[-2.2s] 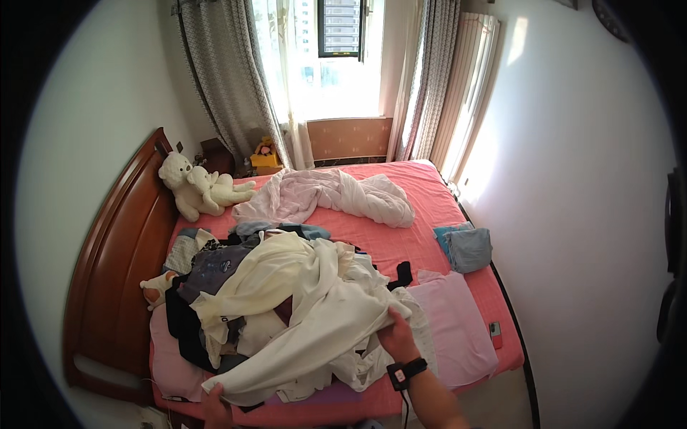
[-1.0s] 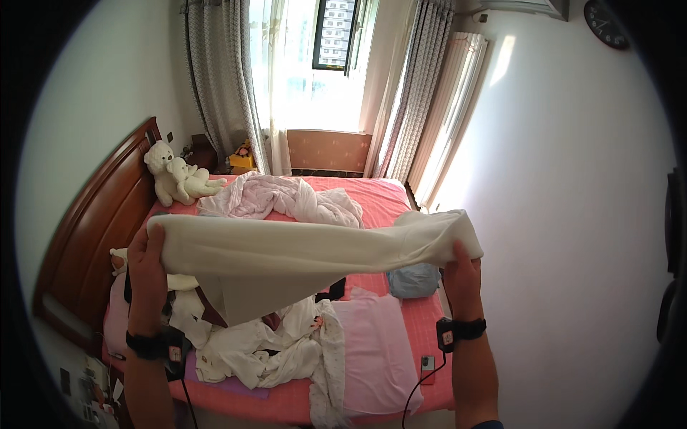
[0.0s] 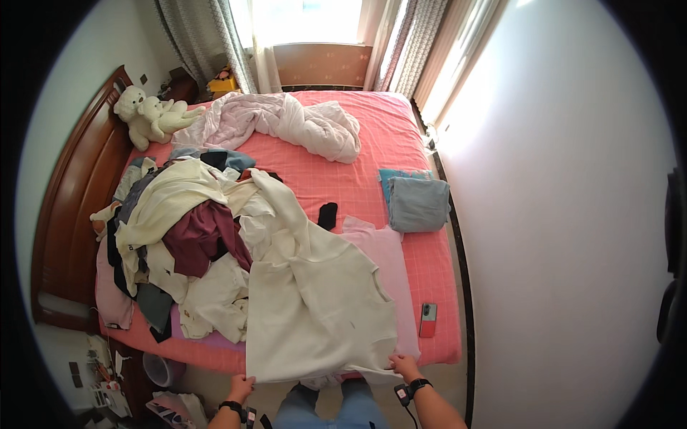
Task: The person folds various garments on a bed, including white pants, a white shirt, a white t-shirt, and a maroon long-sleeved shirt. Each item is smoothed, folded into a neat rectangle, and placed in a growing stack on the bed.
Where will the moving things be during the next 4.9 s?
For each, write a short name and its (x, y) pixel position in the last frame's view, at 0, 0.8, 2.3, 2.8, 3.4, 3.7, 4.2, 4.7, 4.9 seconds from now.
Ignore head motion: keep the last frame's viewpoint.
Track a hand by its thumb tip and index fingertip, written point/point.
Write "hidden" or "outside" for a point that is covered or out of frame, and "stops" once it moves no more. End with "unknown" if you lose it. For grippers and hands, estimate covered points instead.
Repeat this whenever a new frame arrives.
white crew-neck sweatshirt: (317, 306) (320, 303) (337, 322) (330, 303) (328, 306) (327, 303) (336, 322) (330, 312) (329, 310)
left hand: (253, 378)/(251, 383) (262, 294)/(260, 297) (238, 343)/(221, 331) (247, 288)/(235, 283) (275, 287)/(260, 264) (272, 288)/(264, 267) (257, 326)/(253, 324) (254, 295)/(250, 290) (253, 294)/(248, 286)
right hand: (387, 355)/(388, 358) (384, 271)/(386, 275) (436, 306)/(431, 306) (406, 266)/(406, 264) (398, 268)/(408, 260) (401, 269)/(405, 261) (417, 293)/(415, 293) (397, 267)/(399, 264) (400, 264)/(406, 254)

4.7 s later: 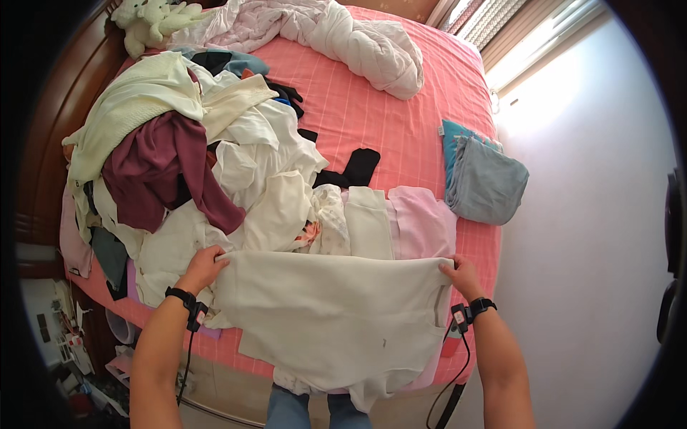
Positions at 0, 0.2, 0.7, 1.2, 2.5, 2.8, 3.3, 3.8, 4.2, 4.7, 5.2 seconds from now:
white crew-neck sweatshirt: (335, 313) (335, 315) (336, 317) (337, 313) (330, 314) (321, 313) (322, 307) (341, 300) (344, 304) (344, 296) (334, 296)
left hand: (228, 264)/(224, 255) (225, 266)/(220, 253) (272, 371)/(270, 369) (320, 352)/(316, 347) (240, 348)/(243, 345) (211, 352)/(215, 346) (205, 340)/(204, 328) (265, 360)/(271, 360) (367, 377)/(359, 367) (303, 352)/(308, 343) (235, 333)/(238, 318)
right hand: (442, 264)/(444, 259) (449, 264)/(460, 251) (426, 356)/(435, 352) (419, 350)/(423, 349) (435, 354)/(432, 359) (450, 338)/(443, 337) (479, 314)/(472, 298) (436, 335)/(423, 331) (448, 322)/(434, 308) (468, 289)/(453, 276) (476, 288)/(464, 275)

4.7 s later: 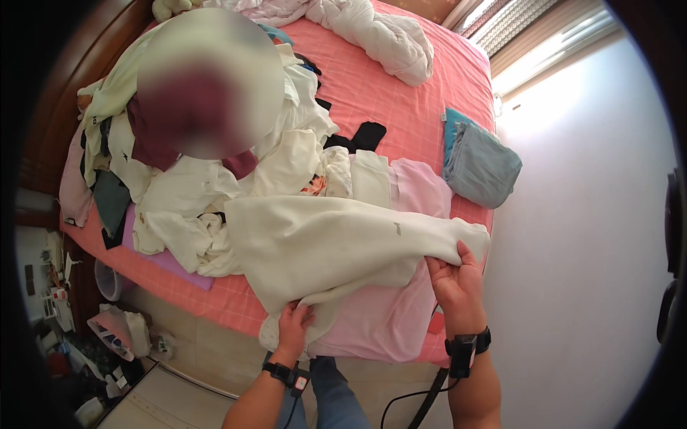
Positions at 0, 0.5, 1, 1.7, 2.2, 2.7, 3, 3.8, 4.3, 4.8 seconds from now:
white crew-neck sweatshirt: (343, 245) (335, 240) (335, 280) (331, 272) (336, 271) (338, 278) (338, 296) (363, 300) (361, 299) (339, 285)
left hand: (294, 306)/(299, 299) (229, 277)/(234, 263) (254, 325)/(257, 319) (245, 302)/(252, 298) (249, 279)/(232, 256) (278, 249)/(279, 237) (256, 306)/(258, 300) (383, 258)/(392, 246) (345, 226)/(349, 226) (290, 253)/(299, 242)
right hand: (462, 241)/(448, 230) (468, 246)/(458, 234) (427, 318)/(420, 310) (423, 320)/(419, 313) (434, 307)/(445, 303) (404, 262)/(405, 251) (394, 333)/(396, 323) (386, 351)/(385, 346) (374, 355)/(375, 353) (350, 335)/(361, 318)

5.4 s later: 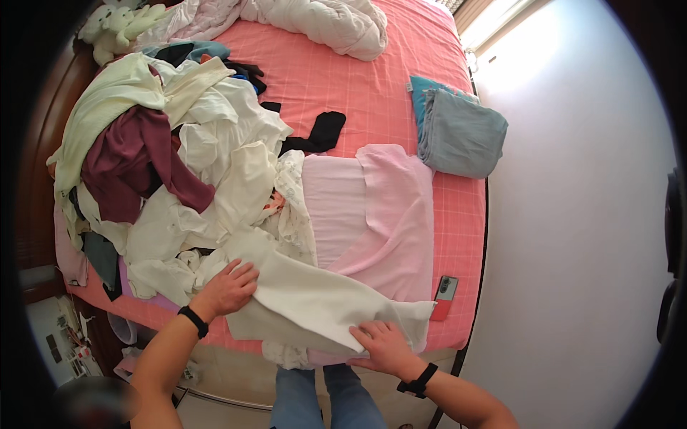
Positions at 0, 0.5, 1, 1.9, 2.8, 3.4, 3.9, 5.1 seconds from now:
white crew-neck sweatshirt: (311, 304) (322, 307) (322, 314) (325, 276) (336, 276) (330, 271) (389, 221) (361, 298)
left hand: (248, 295)/(251, 286) (248, 297)/(259, 288) (243, 305)/(247, 299) (237, 309)/(231, 303) (333, 251)/(321, 233) (282, 258)/(290, 250) (294, 344)/(298, 323) (315, 316)/(308, 306)
right hand: (362, 352)/(351, 330) (354, 353)/(357, 322) (385, 334)/(372, 322) (379, 329)/(375, 330) (345, 329)/(330, 322) (370, 343)/(359, 325) (466, 329)/(461, 295) (411, 302)/(405, 297)

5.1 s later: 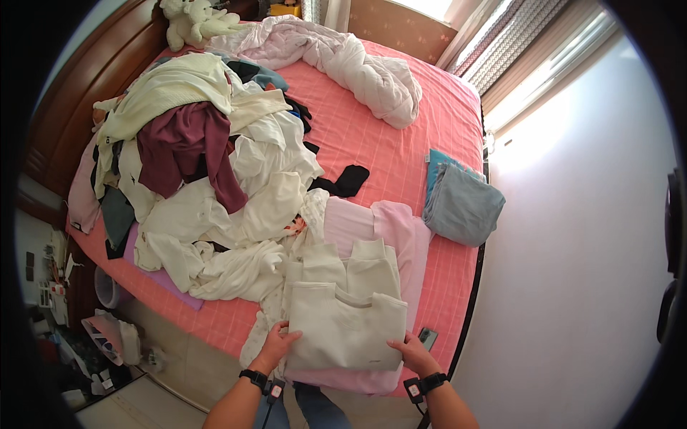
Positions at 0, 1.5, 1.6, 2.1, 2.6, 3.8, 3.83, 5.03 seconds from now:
white crew-neck sweatshirt: (346, 324) (344, 316) (343, 311) (341, 306) (342, 306) (360, 318) stops
white t-shirt: (242, 271) (242, 271) (242, 271) (242, 271) (242, 271) (242, 271) (242, 271) (167, 307)
left hand: (300, 332)/(295, 324) (331, 353)/(319, 329) (342, 361)/(337, 334) (338, 329)/(329, 302) (307, 321)/(298, 315) (221, 299)/(216, 293) (218, 298)/(214, 293) (173, 314)/(166, 308)
right hand: (389, 337)/(384, 333) (394, 298)/(399, 294) (390, 284)/(397, 278) (363, 328)/(370, 303) (386, 323)/(402, 320) (337, 366)/(347, 348) (329, 367)/(337, 349) (174, 354)/(175, 347)

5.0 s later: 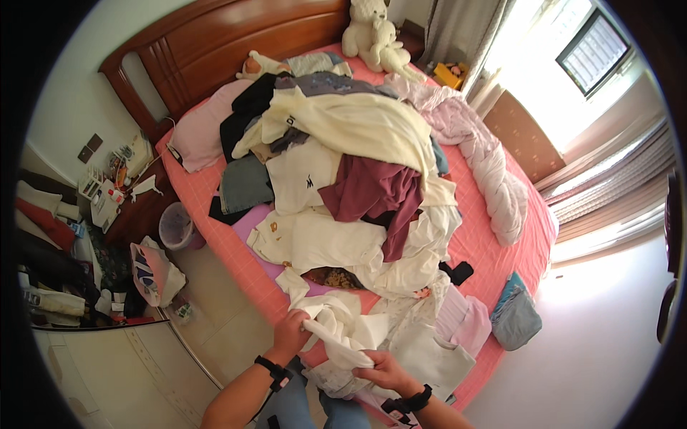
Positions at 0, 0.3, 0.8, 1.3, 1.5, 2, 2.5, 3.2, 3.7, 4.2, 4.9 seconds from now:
white t-shirt: (338, 327) (384, 347) (463, 360) (470, 335) (481, 342) (496, 343) (479, 372) outside (446, 406) (458, 391) (512, 363)
left hand: (317, 326)/(311, 318) (360, 295)/(343, 281) (551, 360)/(568, 333) (521, 240)/(501, 207) (439, 313)/(439, 310) (423, 287)/(418, 290) (403, 305)/(401, 310) outside (502, 428)/(489, 414) (410, 364)/(408, 347) (456, 264)/(439, 254)
right hand: (351, 371)/(347, 364) (458, 370)/(450, 352) (535, 370)/(537, 350) (582, 353)/(553, 335) (615, 350)/(592, 328) (592, 375)/(593, 355) (546, 405)/(549, 393) (409, 419)/(421, 386) (427, 420)/(427, 402) (512, 406)/(515, 399) (584, 398)/(584, 394)

